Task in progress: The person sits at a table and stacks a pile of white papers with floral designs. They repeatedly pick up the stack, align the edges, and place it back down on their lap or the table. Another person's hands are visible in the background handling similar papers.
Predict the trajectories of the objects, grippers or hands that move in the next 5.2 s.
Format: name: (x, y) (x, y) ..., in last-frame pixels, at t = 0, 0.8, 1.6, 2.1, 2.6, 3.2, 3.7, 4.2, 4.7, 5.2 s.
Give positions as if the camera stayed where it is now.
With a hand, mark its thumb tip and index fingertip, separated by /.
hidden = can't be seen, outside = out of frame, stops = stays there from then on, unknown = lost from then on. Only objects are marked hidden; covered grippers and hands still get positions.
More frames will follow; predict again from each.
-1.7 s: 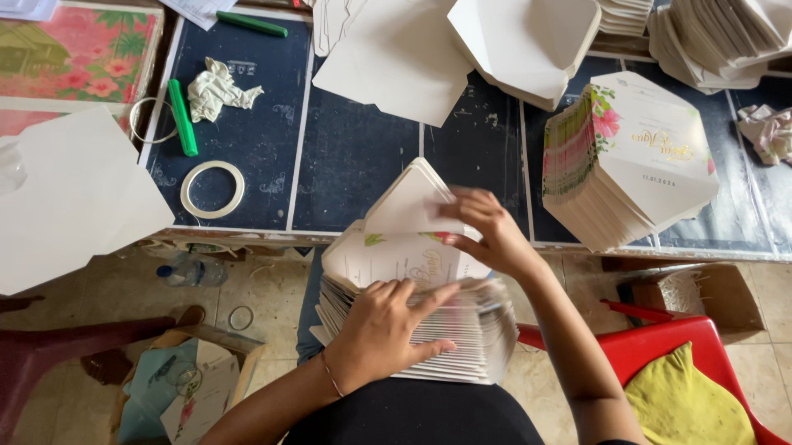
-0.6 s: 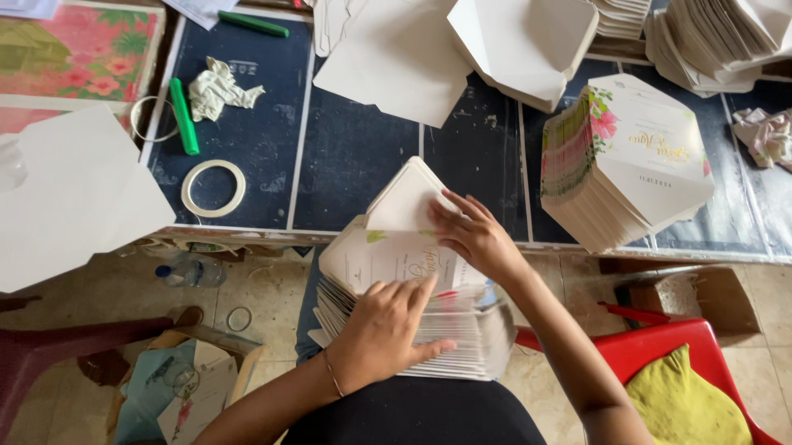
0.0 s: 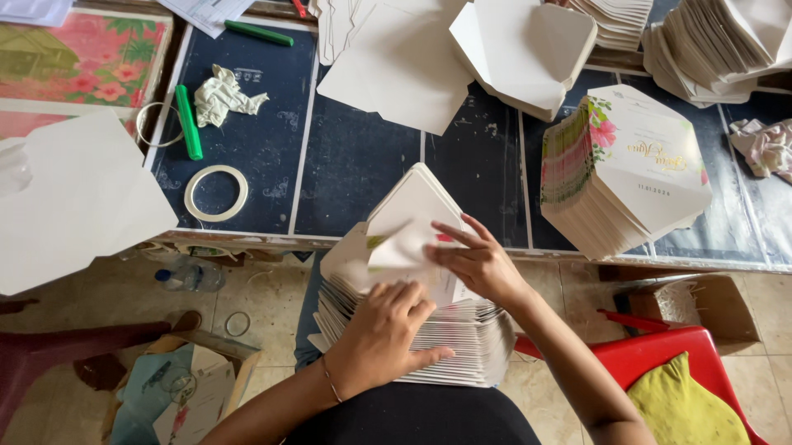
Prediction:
left hand: (454, 355)/(426, 311) (458, 356)/(445, 272) (456, 354)/(440, 284) (456, 359)/(433, 294) (455, 359)/(441, 292) (456, 357)/(442, 276) (453, 363)/(430, 308) (455, 362)/(425, 310) (452, 352)/(450, 277) (456, 354)/(457, 283)
right hand: (440, 262)/(425, 251) (443, 251)/(435, 209) (450, 283)/(438, 270) (457, 277)/(444, 270) (447, 295)/(437, 280) (442, 250)/(436, 211) (440, 240)/(464, 245) (444, 219)/(458, 231) (450, 214)/(453, 223) (438, 251)/(425, 202)

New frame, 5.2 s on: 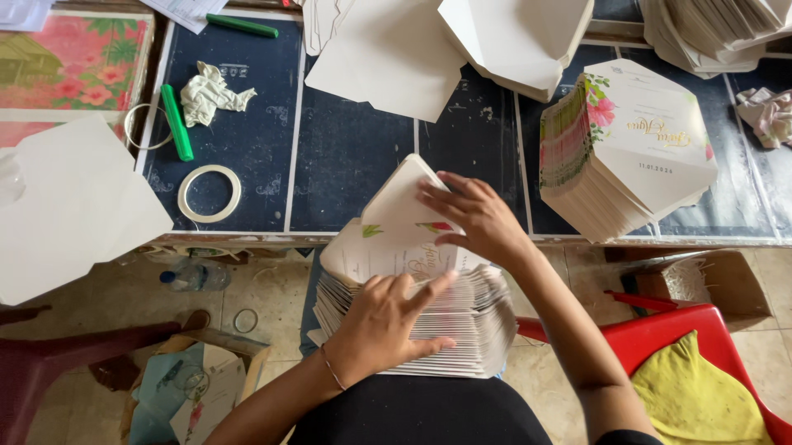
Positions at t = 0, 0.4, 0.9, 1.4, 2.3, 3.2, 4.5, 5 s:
left hand: (454, 347)/(452, 274) (455, 349)/(438, 283) (457, 354)/(446, 286) (458, 357)/(429, 294) (460, 362)/(424, 311) (454, 356)/(461, 279) (460, 356)/(425, 295) (459, 340)/(433, 287)
right hand: (434, 242)/(418, 193) (457, 270)/(430, 258) (447, 292)/(434, 284) (440, 274)/(424, 265) (442, 234)/(437, 216) (440, 242)/(430, 220) (441, 235)/(435, 231) (438, 236)/(437, 223)

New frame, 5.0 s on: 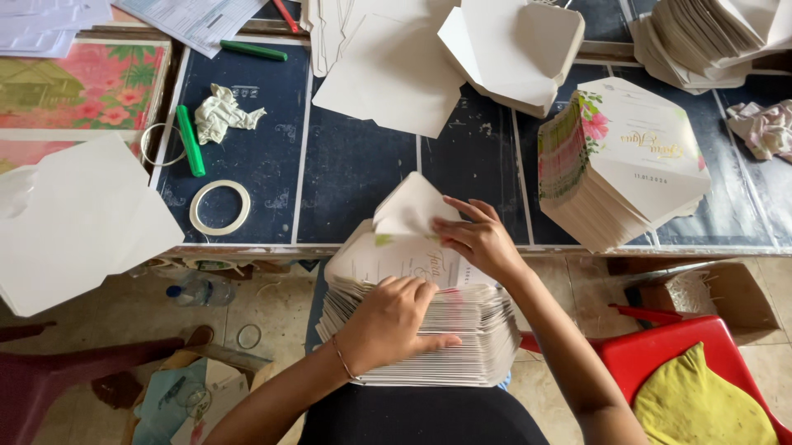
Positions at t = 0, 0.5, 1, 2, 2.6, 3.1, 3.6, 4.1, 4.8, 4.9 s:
left hand: (461, 345)/(435, 294) (463, 351)/(436, 300) (461, 344)/(429, 300) (460, 340)/(429, 300) (462, 342)/(432, 302) (464, 339)/(442, 301) (462, 330)/(439, 286) (460, 336)/(448, 274) (463, 336)/(432, 288) (461, 334)/(438, 284)
right hand: (439, 246)/(438, 233) (437, 240)/(438, 229) (437, 242)/(429, 216) (437, 244)/(432, 221) (449, 238)/(441, 229) (448, 242)/(440, 242) (443, 240)/(431, 221) (441, 246)/(432, 210) (443, 269)/(434, 247) (447, 281)/(435, 257)

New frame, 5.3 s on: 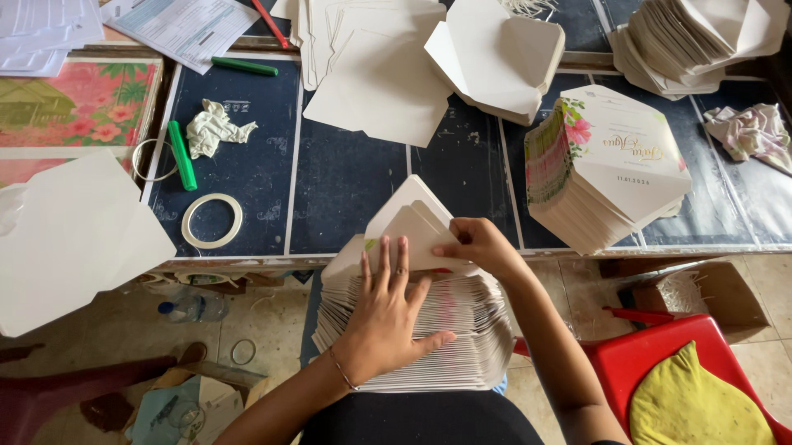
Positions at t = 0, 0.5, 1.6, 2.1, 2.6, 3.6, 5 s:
left hand: (454, 336)/(429, 275) (459, 339)/(424, 304) (458, 345)/(429, 308) (455, 339)/(435, 289) (458, 343)/(429, 294) stops
right hand: (432, 252)/(458, 249) (434, 228)/(447, 237) (456, 253)/(452, 267) (437, 284)/(427, 269) (436, 274)/(430, 257) (438, 225)/(448, 233) (439, 225)/(444, 231)

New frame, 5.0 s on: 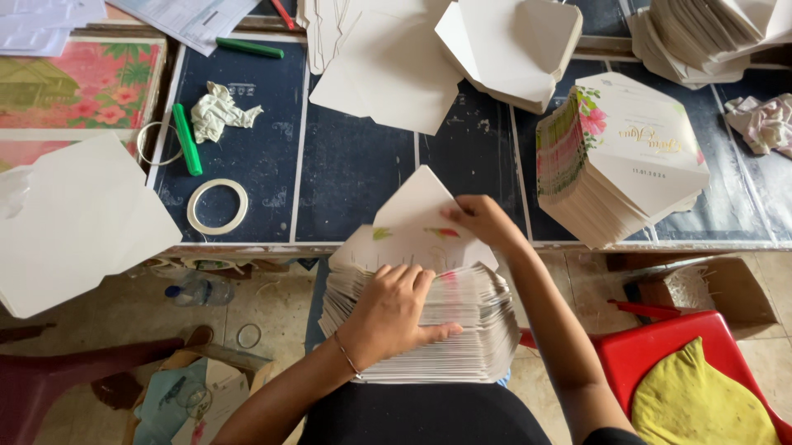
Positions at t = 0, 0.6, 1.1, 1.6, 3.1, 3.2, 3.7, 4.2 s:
right hand: (445, 216)/(450, 222) (446, 204)/(463, 174) (442, 240)/(450, 250) (453, 215)/(455, 219) (446, 201)/(449, 204) (446, 203)/(451, 186) (431, 236)/(444, 238) (434, 227)/(450, 233)

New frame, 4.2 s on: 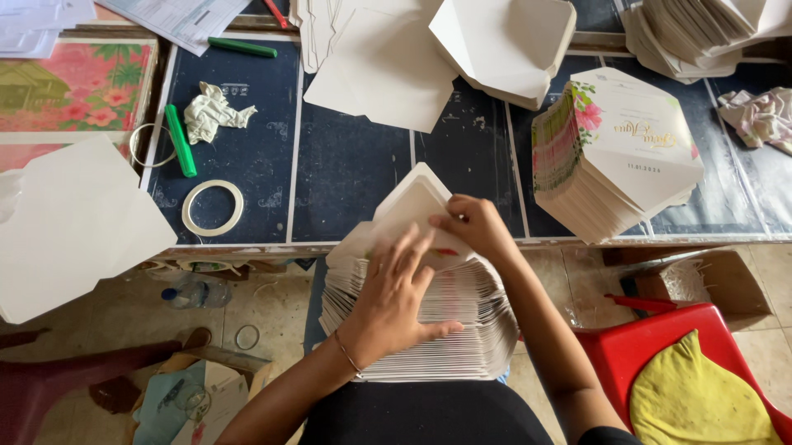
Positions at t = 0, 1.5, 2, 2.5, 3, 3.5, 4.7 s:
stack of white floral invitation envelopes: (418, 288) (419, 299) (421, 305) (422, 294) (420, 311) (418, 283) (411, 279)
left hand: (465, 332)/(428, 275) (463, 337)/(430, 276) (466, 339)/(431, 272) (463, 340)/(432, 264) (464, 326)/(451, 237) (404, 365)/(444, 286) (450, 286)/(429, 242)
right hand: (434, 223)/(449, 229) (438, 241)/(432, 219) (446, 227)/(452, 218) (446, 209)/(453, 201) (446, 242)/(433, 221) (470, 267)/(462, 227) (436, 251)/(455, 245)

